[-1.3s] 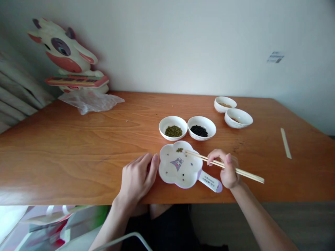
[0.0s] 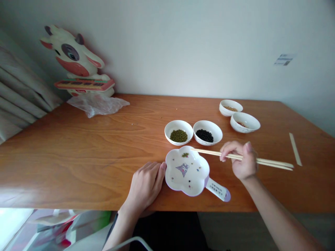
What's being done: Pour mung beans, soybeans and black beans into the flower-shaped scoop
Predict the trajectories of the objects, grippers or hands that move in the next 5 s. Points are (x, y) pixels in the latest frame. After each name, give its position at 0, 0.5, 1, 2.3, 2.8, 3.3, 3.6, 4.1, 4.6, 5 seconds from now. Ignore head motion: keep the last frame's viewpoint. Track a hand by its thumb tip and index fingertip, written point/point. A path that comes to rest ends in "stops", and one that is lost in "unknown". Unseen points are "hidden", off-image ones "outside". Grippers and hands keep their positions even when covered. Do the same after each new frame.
pair of wooden chopsticks: (242, 158) (229, 150) (222, 154) (229, 153) (224, 154) (222, 153) (224, 153) (230, 145) (223, 143) (222, 143)
right hand: (247, 144)/(223, 159) (235, 138)/(217, 155) (222, 142)/(210, 159) (233, 140)/(215, 158) (226, 140)/(210, 158) (223, 140)/(210, 158) (228, 139)/(212, 158) (232, 132)/(222, 146) (225, 131)/(220, 144) (225, 128)/(219, 143)

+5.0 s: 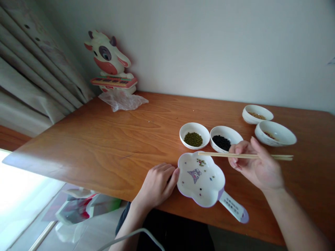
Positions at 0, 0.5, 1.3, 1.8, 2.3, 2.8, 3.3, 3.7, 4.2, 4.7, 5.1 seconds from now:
pair of wooden chopsticks: (245, 155) (250, 158) (246, 168) (246, 169) (247, 170) (246, 170) (247, 169) (255, 167) (247, 170) stops
right hand: (251, 139)/(241, 155) (251, 142)/(237, 158) (244, 154)/(224, 171) (245, 157)/(224, 172) (246, 156)/(225, 171) (249, 155)/(225, 171) (245, 154)/(225, 172) (268, 152)/(231, 168) (252, 158)/(226, 170) (245, 154)/(225, 170) (255, 155)/(225, 169)

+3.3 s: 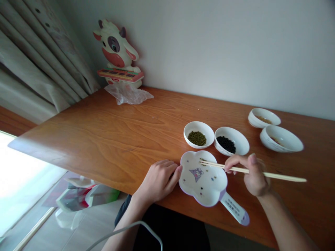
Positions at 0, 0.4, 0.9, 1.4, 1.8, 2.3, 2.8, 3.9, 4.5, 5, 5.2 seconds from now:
pair of wooden chopsticks: (251, 172) (260, 170) (252, 173) (251, 172) (250, 172) (251, 171) (274, 173) (264, 168) (262, 168) (263, 171) (269, 171)
left hand: (181, 169)/(176, 179) (181, 169)/(175, 179) (181, 169)/(176, 179) (181, 169)/(176, 179) (181, 169)/(175, 180) (181, 169)/(176, 180) (181, 169)/(176, 179) (182, 166)/(175, 176) (195, 192)/(186, 162) (198, 200)/(193, 155) (199, 201)/(192, 152)
right hand: (251, 157)/(228, 173) (276, 156)/(235, 169) (258, 161)/(229, 171) (251, 157)/(228, 171) (262, 158)/(228, 170) (256, 155)/(227, 170) (323, 171)/(260, 167) (283, 151)/(240, 167) (279, 155)/(241, 170) (275, 155)/(242, 175) (285, 155)/(246, 176)

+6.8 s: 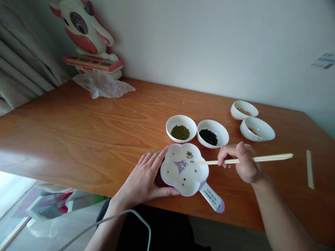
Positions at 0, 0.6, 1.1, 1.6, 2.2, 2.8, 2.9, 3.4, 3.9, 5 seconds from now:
pair of wooden chopsticks: (242, 160) (242, 165) (239, 163) (233, 161) (233, 161) (239, 160) (240, 159) (231, 160) (232, 159) (250, 155)
right hand: (240, 145)/(221, 167) (237, 153)/(218, 167) (243, 149)/(217, 168) (240, 146)/(215, 167) (242, 145)/(215, 166) (253, 142)/(221, 164) (256, 141)/(222, 163) (241, 146)/(211, 160) (240, 145)/(212, 160) (274, 141)/(230, 148)

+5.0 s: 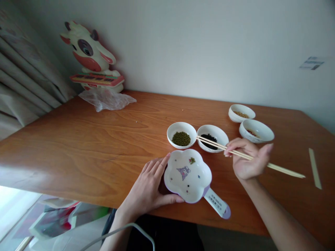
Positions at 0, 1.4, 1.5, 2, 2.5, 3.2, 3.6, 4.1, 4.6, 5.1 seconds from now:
pair of wooden chopsticks: (248, 157) (234, 162) (234, 162) (231, 161) (234, 159) (250, 152) (242, 159) (232, 158) (234, 160) (236, 159)
right hand: (269, 143)/(230, 151) (241, 146)/(216, 167) (239, 145)/(216, 167) (240, 144)/(215, 165) (248, 141)/(219, 164) (273, 136)/(228, 151) (242, 144)/(221, 166) (229, 143)/(214, 164) (232, 147)/(214, 165) (236, 145)/(216, 166)

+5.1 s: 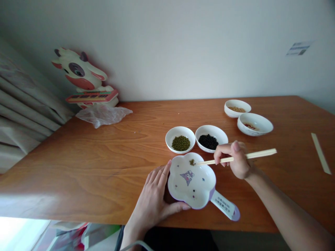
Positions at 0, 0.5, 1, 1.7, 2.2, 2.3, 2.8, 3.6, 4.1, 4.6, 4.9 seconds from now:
pair of wooden chopsticks: (236, 158) (233, 158) (229, 156) (228, 155) (228, 154) (229, 154) (226, 155) (237, 150) (230, 147) (229, 159) (226, 160)
right hand: (233, 144)/(218, 167) (229, 143)/(215, 167) (230, 140)/(213, 164) (230, 137)/(213, 162) (229, 137)/(212, 162) (231, 136)/(214, 162) (228, 138)/(212, 163) (243, 132)/(218, 149) (226, 133)/(213, 148) (227, 145)/(214, 166) (222, 147)/(212, 167)

